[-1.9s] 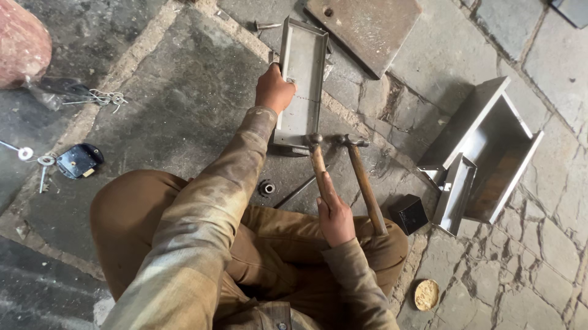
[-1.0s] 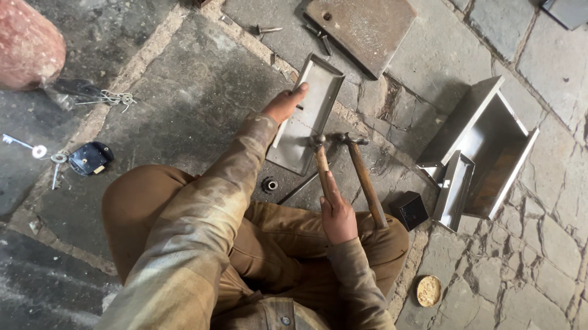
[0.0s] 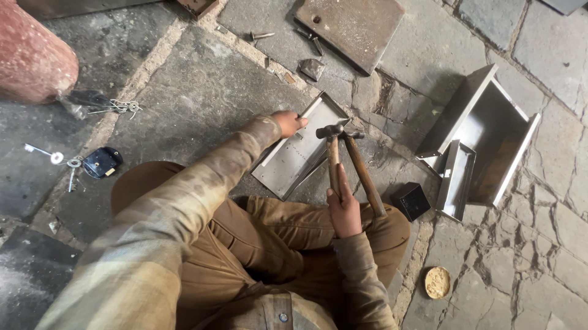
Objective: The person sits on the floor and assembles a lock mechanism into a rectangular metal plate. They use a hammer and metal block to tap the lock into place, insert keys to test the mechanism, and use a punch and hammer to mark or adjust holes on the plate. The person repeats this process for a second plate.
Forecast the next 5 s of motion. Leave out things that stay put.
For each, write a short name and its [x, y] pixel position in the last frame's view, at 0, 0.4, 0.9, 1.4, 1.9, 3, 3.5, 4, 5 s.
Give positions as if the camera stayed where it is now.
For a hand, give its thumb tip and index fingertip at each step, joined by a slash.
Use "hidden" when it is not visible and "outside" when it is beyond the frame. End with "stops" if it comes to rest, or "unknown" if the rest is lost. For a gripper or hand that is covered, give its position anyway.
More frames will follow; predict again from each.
rectangular steel plate with folded edges: [300, 146] [296, 151] [296, 152] [267, 130] [262, 130] [253, 144] [255, 144] [296, 107] [308, 229]
ball-peen hammer with lighter wooden handle: [334, 170] [330, 168] [321, 162] [330, 156] [318, 162] [334, 161] [326, 167] [367, 171] [361, 212]
left hand: [309, 119]/[298, 121] [290, 138]/[284, 134] [286, 137]/[283, 133] [272, 129]/[262, 115] [268, 128]/[259, 115] [262, 147]/[265, 124] [265, 145]/[268, 123] [296, 132]/[280, 101] [122, 175]/[96, 145]
right hand: [329, 191]/[343, 165] [325, 190]/[337, 164] [321, 184]/[326, 156] [326, 180]/[338, 153] [317, 185]/[321, 156] [330, 187]/[340, 160] [326, 194]/[332, 165] [370, 192]/[369, 169] [333, 246]/[335, 218]

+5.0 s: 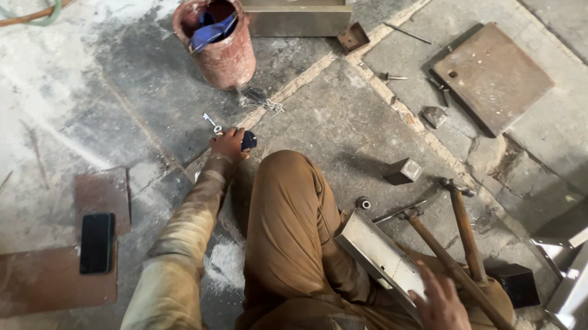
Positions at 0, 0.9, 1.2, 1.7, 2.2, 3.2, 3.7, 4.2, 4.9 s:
dark blue lock mechanism: [244, 140] [369, 140] [398, 160] [292, 80] [290, 122] [287, 182] stops
pair of silver keys on a string: [216, 128] [354, 205] [366, 187] [387, 215] [412, 250] [369, 228] [379, 248] [374, 245] [380, 236]
left hand: [248, 156]/[241, 128] [349, 118]/[375, 106] [386, 129]/[405, 126] [295, 33]/[313, 19] [338, 227]/[329, 182] [397, 242]/[392, 241] [394, 253]/[398, 250] [381, 244]/[383, 245] [387, 240]/[389, 239]
right hand: [410, 292]/[419, 264] [378, 206]/[366, 208] [377, 195]/[374, 210] [419, 260]/[405, 274] [414, 267]/[431, 233] [392, 264]/[381, 258] [411, 246]/[395, 240] [410, 251]/[400, 249] [395, 253]/[388, 254]

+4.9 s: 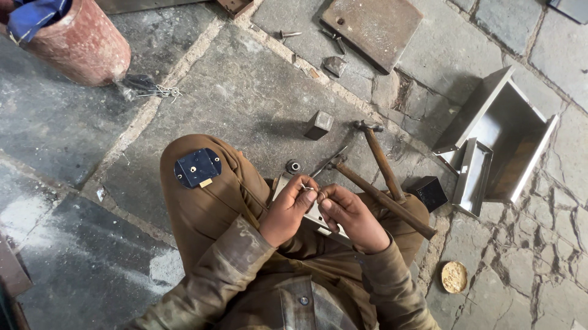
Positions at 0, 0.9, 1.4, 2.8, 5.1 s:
dark blue lock mechanism: [198, 168] [198, 168] [198, 168] [326, 213] [321, 221]
pair of silver keys on a string: [309, 191] [311, 192] [310, 190] [400, 290] [400, 290]
small dark square box of rivets: [427, 193] [427, 193] [427, 193] [427, 193] [240, 90]
left hand: [315, 193]/[316, 192] [313, 193]/[315, 195] [312, 192]/[315, 187] [325, 211]/[328, 200] [217, 101]/[213, 102]
right hand: [324, 202]/[319, 205] [321, 194]/[318, 195] [336, 187]/[338, 191] [347, 255]/[353, 237] [311, 128]/[305, 117]

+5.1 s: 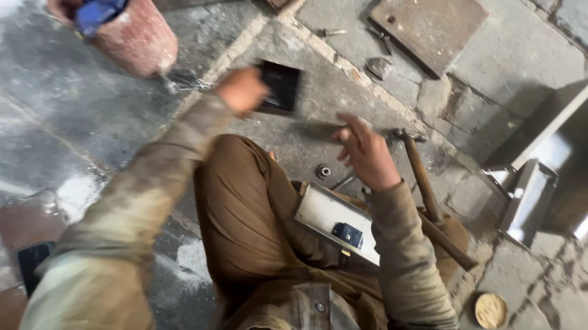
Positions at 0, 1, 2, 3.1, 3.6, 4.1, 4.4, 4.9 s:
rectangular steel plate with folded edges: [345, 225] [345, 225] [345, 225] [384, 176] [334, 39] [341, 58] [351, 64] [351, 89]
dark blue lock mechanism: [347, 235] [352, 234] [347, 234] [384, 190] hidden hidden hidden hidden
small dark square box of rivets: [277, 89] [195, 118] stops
small steel anvil block: [356, 130] [356, 130] [356, 130] [356, 130] [357, 130] [363, 112] stops
left hand: [254, 99]/[249, 100] [194, 122]/[188, 121] [326, 230]/[326, 228] [353, 189]/[370, 166] [344, 73]/[336, 60] [353, 86]/[340, 69] [358, 95]/[349, 78] [349, 92]/[349, 92]
right hand: [347, 136]/[341, 124] [351, 237]/[349, 224] [348, 234]/[346, 222] [405, 219]/[405, 215] [349, 146]/[377, 111] [386, 118]/[410, 95] [366, 107]/[370, 84] [371, 118]/[370, 98]

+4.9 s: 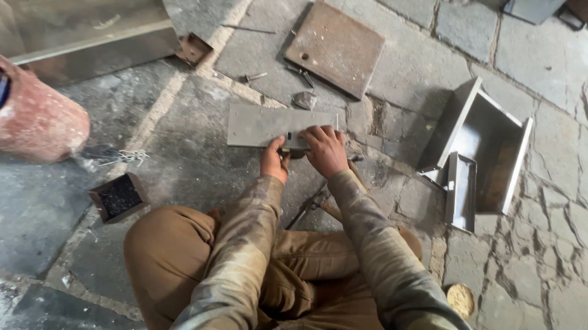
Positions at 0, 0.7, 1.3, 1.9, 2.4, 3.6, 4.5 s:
rectangular steel plate with folded edges: [282, 128] [283, 131] [283, 131] [284, 132] [285, 131] [284, 131] [362, 259]
ball-peen hammer with lighter wooden handle: [331, 210] [331, 210] [357, 193] [314, 165] [316, 175] [485, 229] [352, 221]
left hand: [281, 132]/[281, 131] [286, 138]/[280, 134] [285, 134]/[280, 130] [286, 137]/[279, 132] [287, 135]/[282, 133] [287, 136]/[277, 130] [338, 290]/[357, 264]
right hand: [307, 152]/[301, 135] [311, 159]/[305, 139] [361, 232]/[358, 208] [319, 196]/[328, 169] [324, 205]/[332, 173] [401, 202]/[410, 186] [409, 207]/[397, 193]

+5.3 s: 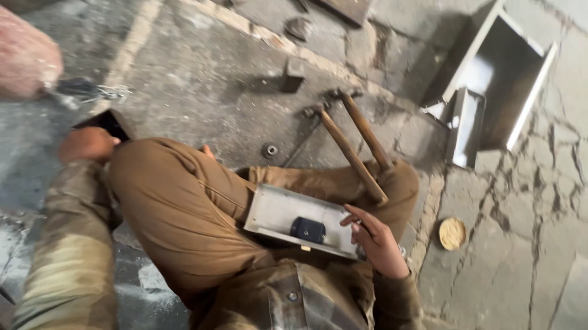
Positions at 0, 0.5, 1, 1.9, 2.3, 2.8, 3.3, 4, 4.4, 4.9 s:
left hand: [123, 138]/[111, 136] [198, 130]/[190, 114] [329, 224]/[335, 222] [310, 239]/[311, 223] [308, 240]/[310, 224] [310, 244]/[315, 225] [312, 241]/[313, 224] [316, 240]/[316, 222] [310, 254]/[323, 235] [315, 239]/[325, 233]
right hand: [353, 226]/[346, 208] [344, 211]/[339, 194] [337, 235]/[334, 231] [330, 238]/[326, 232] [325, 238]/[328, 231] [327, 234]/[328, 230] [326, 234]/[329, 231] [326, 228]/[329, 228] [342, 230]/[339, 227] [391, 240]/[384, 236]

